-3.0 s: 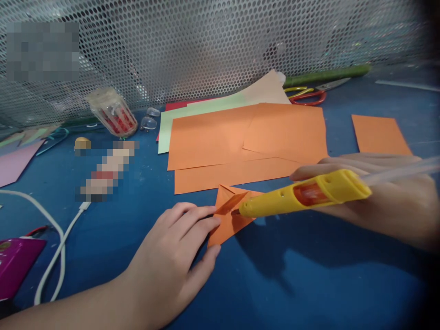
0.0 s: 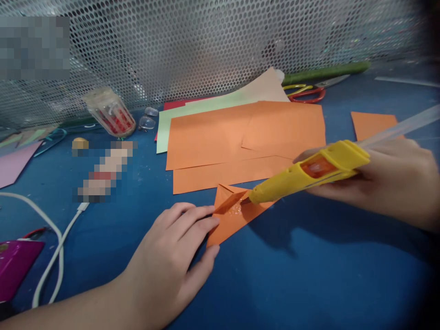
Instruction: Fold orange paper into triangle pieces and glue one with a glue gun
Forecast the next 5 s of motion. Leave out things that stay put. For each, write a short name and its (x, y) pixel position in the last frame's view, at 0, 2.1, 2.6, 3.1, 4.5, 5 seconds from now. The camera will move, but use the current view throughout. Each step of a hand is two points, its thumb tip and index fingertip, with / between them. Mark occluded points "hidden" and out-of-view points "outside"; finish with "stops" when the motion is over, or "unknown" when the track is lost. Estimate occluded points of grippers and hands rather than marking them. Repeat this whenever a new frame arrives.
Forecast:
yellow glue gun: (315, 171) (318, 187) (316, 181) (315, 173) (304, 134) (364, 121)
left hand: (210, 235)/(221, 224) (208, 235)/(222, 224) (210, 235)/(222, 223) (209, 235)/(221, 224) (206, 237)/(221, 227) (199, 241)/(222, 227)
right hand: (308, 176)/(312, 169) (310, 187)/(296, 175) unknown

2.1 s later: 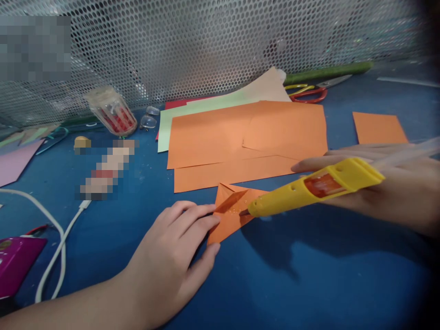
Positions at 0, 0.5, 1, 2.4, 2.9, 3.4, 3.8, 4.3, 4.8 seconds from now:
yellow glue gun: (318, 187) (316, 181) (314, 173) (302, 136) (359, 124) outside stops
small folded orange paper triangle: (232, 210) (232, 210) (233, 210) (237, 210) (237, 214) (241, 219) (235, 217) (236, 213) (234, 210)
left hand: (209, 233)/(223, 222) (211, 233)/(223, 222) (209, 233)/(222, 222) (207, 235)/(222, 225) (199, 239)/(223, 225) (200, 240)/(229, 221) (196, 243)/(233, 226) (195, 245)/(234, 225) (193, 246)/(233, 225)

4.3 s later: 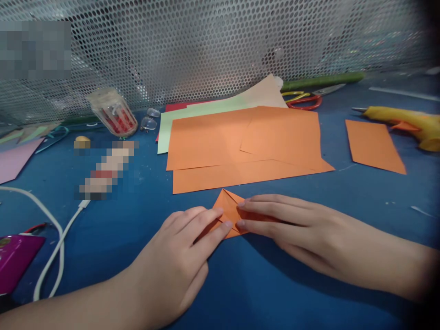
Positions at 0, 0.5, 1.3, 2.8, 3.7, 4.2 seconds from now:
small folded orange paper triangle: (232, 214) (231, 212) (231, 208) (229, 223) (218, 249) (153, 182)
orange paper sheet: (280, 132) (280, 132) (280, 132) (280, 132) (279, 138) (253, 220)
left hand: (193, 244)/(230, 225) (190, 245)/(229, 225) (194, 249)/(237, 222) (234, 303)/(231, 241) (223, 305)/(234, 295) (188, 208)/(200, 181)
right hand: (271, 230)/(235, 230) (268, 228)/(236, 225) (272, 228)/(233, 229) (276, 156)/(284, 144) (290, 148)/(291, 154) (296, 232)/(277, 227)

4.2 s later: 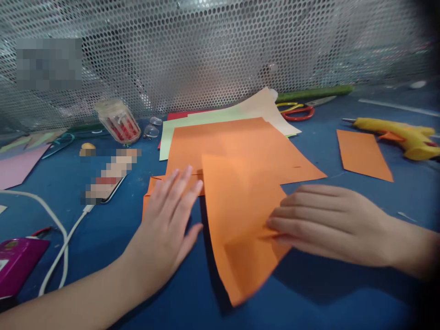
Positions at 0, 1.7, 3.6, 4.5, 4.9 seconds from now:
orange paper sheet: (244, 220) (257, 232) (247, 229) stops
left hand: (189, 212)/(200, 187) (233, 304)/(258, 298) (209, 271)/(226, 254) (206, 273)/(225, 255) (198, 267)/(215, 248)
right hand: (284, 233)/(269, 230) (268, 240)/(298, 270) (261, 221)/(244, 222) (263, 223)/(246, 220) (264, 224)/(249, 222)

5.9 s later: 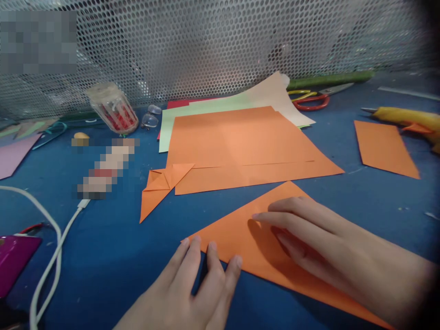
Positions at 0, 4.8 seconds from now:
orange paper sheet: (275, 241) (255, 231)
left hand: (209, 277)/(239, 261) (218, 256)/(234, 211)
right hand: (287, 232)/(250, 221) (285, 229)/(282, 236)

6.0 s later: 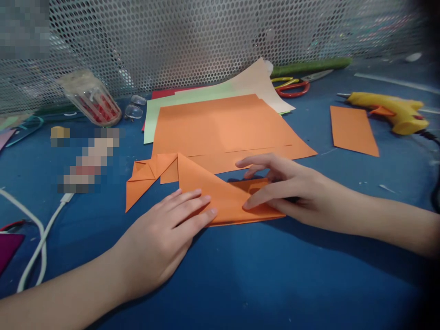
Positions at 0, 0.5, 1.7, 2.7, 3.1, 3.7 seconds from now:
orange paper sheet: (221, 195) (213, 199) (212, 199) stops
left hand: (185, 223)/(216, 214) (186, 211)/(206, 208) (199, 209)/(208, 183) (199, 210)/(214, 184) (199, 212)/(214, 185) (201, 215)/(213, 187)
right hand: (261, 192)/(243, 209) (269, 221)/(227, 222) (266, 211)/(224, 223) (259, 212)/(222, 220) (258, 213)/(219, 224) (260, 211)/(217, 226)

